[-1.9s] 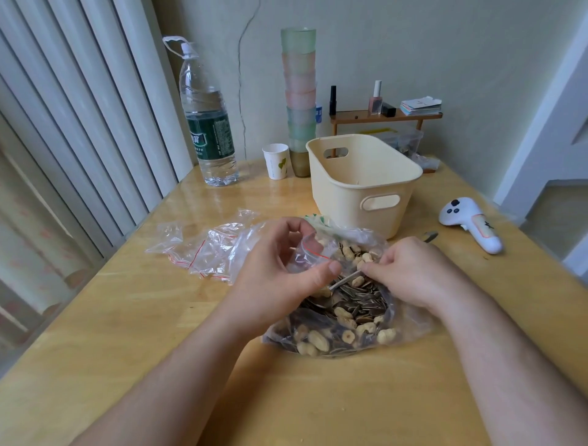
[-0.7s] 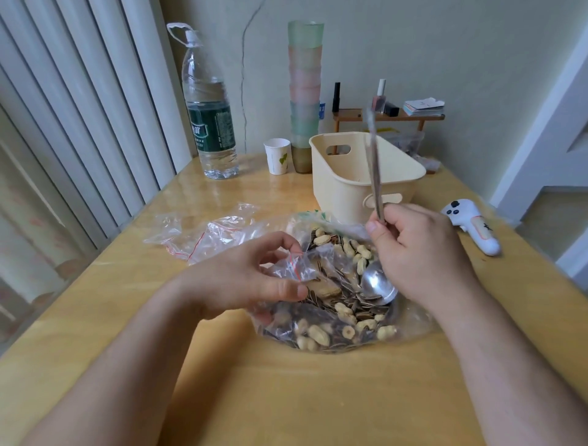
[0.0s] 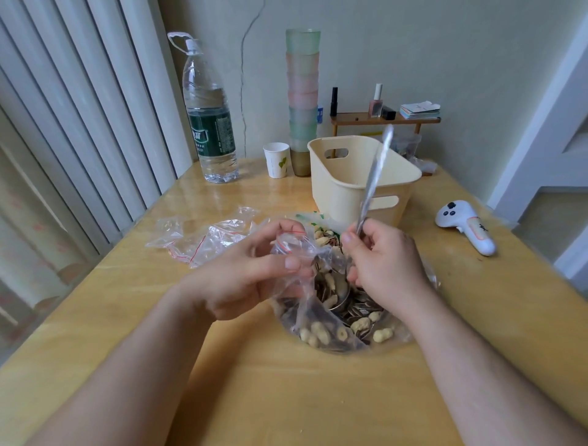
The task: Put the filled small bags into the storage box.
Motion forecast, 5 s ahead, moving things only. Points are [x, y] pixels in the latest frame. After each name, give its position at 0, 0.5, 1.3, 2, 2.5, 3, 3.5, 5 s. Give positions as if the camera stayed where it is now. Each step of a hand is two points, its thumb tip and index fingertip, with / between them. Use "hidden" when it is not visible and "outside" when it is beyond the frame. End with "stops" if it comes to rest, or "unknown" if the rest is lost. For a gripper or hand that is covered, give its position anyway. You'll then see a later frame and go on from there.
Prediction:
long-handled metal ladle: [362, 223] [351, 225] [393, 205] [395, 186] [388, 194] [390, 196] [405, 184] [417, 188]
small clear zip bag: [292, 260] [294, 265] [317, 248] [320, 256] [320, 252] [318, 251] [295, 247] [310, 250]
left hand: [306, 274]/[306, 242] [318, 280]/[304, 257] [351, 262]/[322, 234] [356, 265]/[320, 239] [350, 259]/[315, 233] [350, 258]/[316, 233] [323, 240]/[296, 229] [333, 266]/[310, 237]
right hand: [348, 232]/[351, 249] [338, 231]/[345, 249] [377, 206]/[371, 217] [373, 189]/[377, 197] [368, 198]/[368, 209] [365, 196]/[365, 207] [382, 187]/[380, 198] [396, 187]/[390, 199]

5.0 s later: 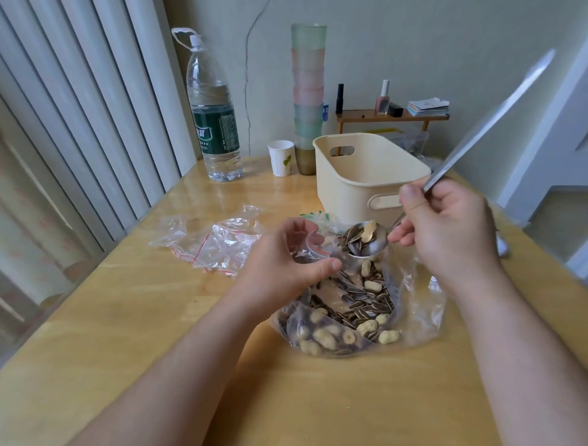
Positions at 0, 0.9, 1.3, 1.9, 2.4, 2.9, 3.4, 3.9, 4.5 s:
long-handled metal ladle: [428, 186] [389, 197] [398, 194] [368, 217] [348, 233] [442, 178] [387, 197] [412, 184] [376, 241]
small clear zip bag: [315, 250] [316, 251] [317, 253] [300, 242] [297, 240] [326, 251] [323, 250] [318, 250] [319, 246]
left hand: [340, 266]/[316, 236] [347, 261]/[321, 234] [343, 262]/[330, 229] [331, 241]/[307, 216] [320, 237]/[301, 218] [346, 266]/[328, 225] [347, 259]/[326, 225] [346, 254]/[319, 222] [330, 233]/[327, 216]
right hand: [405, 185]/[399, 198] [364, 196]/[368, 208] [374, 194]/[374, 206] [354, 228]/[367, 251] [330, 244]/[329, 254] [420, 174]/[413, 189] [366, 197]/[369, 210] [388, 182]/[382, 196] [364, 234]/[360, 257]

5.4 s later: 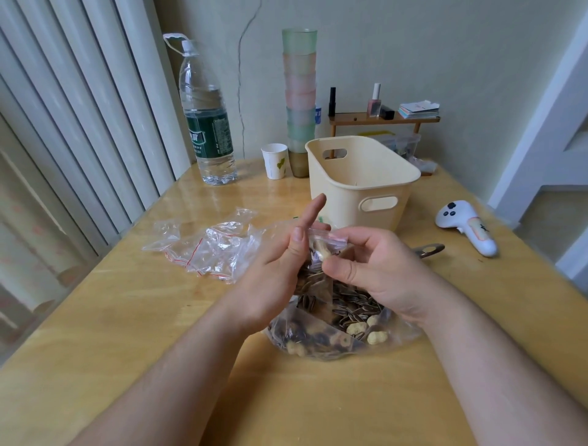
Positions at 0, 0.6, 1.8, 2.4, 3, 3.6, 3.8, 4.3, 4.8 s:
small clear zip bag: [318, 259] [324, 260] [337, 281] [327, 262] [321, 247] stops
left hand: [303, 224]/[320, 200] [318, 255]/[330, 242] [324, 246]/[318, 217] [313, 235]/[308, 215] [299, 223]/[303, 228] [301, 228]/[309, 234] [299, 228]/[306, 233] [299, 230]/[307, 235] [306, 231]/[314, 234]
right hand: [322, 260]/[314, 239] [327, 242]/[330, 243] [333, 254]/[339, 265] [332, 250]/[335, 253] [341, 225]/[341, 220] [344, 223]/[341, 224] [337, 227]/[334, 227] [332, 228]/[331, 229] [329, 229]/[328, 228]

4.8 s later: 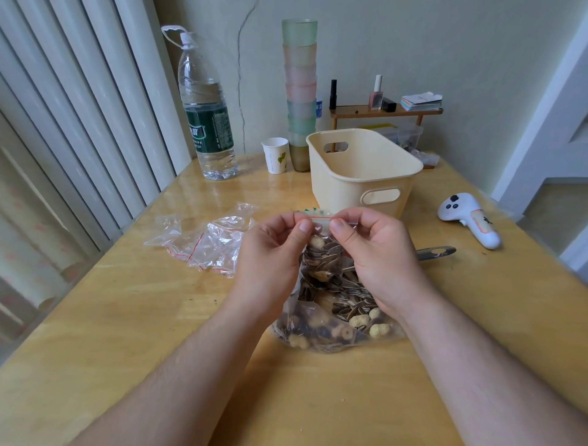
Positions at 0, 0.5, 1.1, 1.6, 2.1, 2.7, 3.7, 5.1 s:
small clear zip bag: [322, 245] [326, 245] [326, 248] [325, 247] [324, 251] [327, 249] [320, 250] [332, 223]
left hand: [307, 224]/[315, 227] [312, 223]/[319, 227] [315, 226]/[321, 228] [313, 224]/[321, 230] [317, 225]/[322, 235] [316, 226]/[320, 228] [303, 227]/[302, 237] [333, 237]/[313, 210]
right hand: [331, 222]/[329, 220] [337, 220]/[331, 219] [331, 222]/[328, 218] [330, 223]/[328, 220] [324, 225]/[323, 227] [329, 224]/[329, 223] [323, 231]/[313, 227] [340, 214]/[325, 214]

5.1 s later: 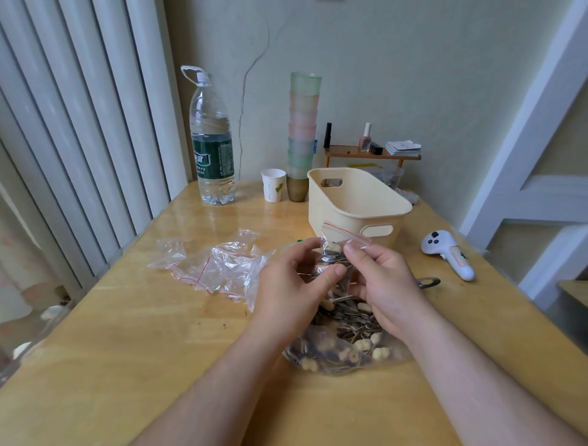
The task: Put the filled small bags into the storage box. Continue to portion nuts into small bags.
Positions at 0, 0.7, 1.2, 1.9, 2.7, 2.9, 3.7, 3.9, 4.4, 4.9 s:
small clear zip bag: [336, 253] [376, 179] [371, 227] stops
small clear zip bag: hidden hidden [228, 265] [224, 263] [345, 259] [353, 258] [346, 248] [339, 245] [342, 263] [340, 273]
left hand: [343, 266]/[324, 241] [343, 273]/[339, 246] [335, 271]/[337, 250] [214, 259]/[220, 248] [333, 257]/[319, 247] [327, 253]/[323, 250] [319, 260]/[315, 245] [326, 265]/[318, 244] [327, 269]/[335, 255] [357, 295]/[336, 252]
right hand: [347, 246]/[333, 246] [387, 180]/[384, 177] [369, 224]/[362, 210] [318, 275]/[307, 268] [337, 247]/[344, 232] [349, 242]/[355, 233] [341, 251]/[354, 246] [325, 259]/[326, 254] [342, 253]/[339, 250] [333, 265]/[335, 256]

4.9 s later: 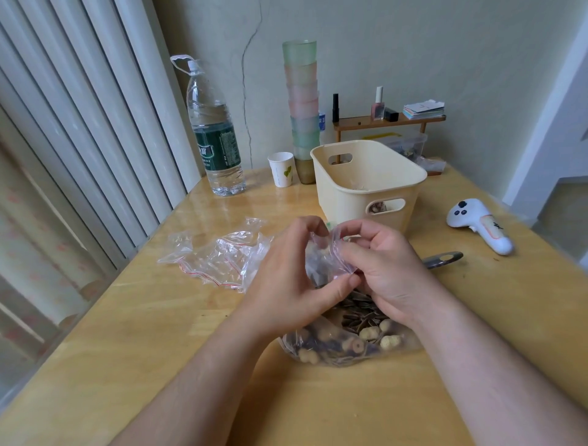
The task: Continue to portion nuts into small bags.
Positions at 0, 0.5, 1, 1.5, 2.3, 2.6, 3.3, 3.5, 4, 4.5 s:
long-handled metal ladle: [388, 273] [388, 273] [372, 280] [363, 234] [379, 220] [342, 233] [359, 226] [352, 232] [379, 226] [416, 206]
small clear zip bag: [327, 257] [327, 257] [330, 251] [314, 258] [278, 275] [293, 276] [278, 276] [298, 270] [285, 261] [333, 274]
left hand: [355, 280]/[327, 234] [358, 284]/[333, 225] [349, 262]/[345, 235] [339, 255]/[337, 241] [306, 273]/[301, 260] [319, 274]/[316, 262] [310, 253]/[293, 260] [329, 250]/[315, 258] [312, 255]/[292, 257] [357, 280]/[334, 252]
right hand: [330, 248]/[328, 239] [340, 247]/[337, 235] [354, 256]/[362, 268] [342, 267]/[382, 285] [373, 231]/[396, 255] [333, 249]/[357, 275] [348, 235]/[363, 262] [339, 241]/[349, 263] [365, 230]/[361, 250] [398, 205]/[393, 227]

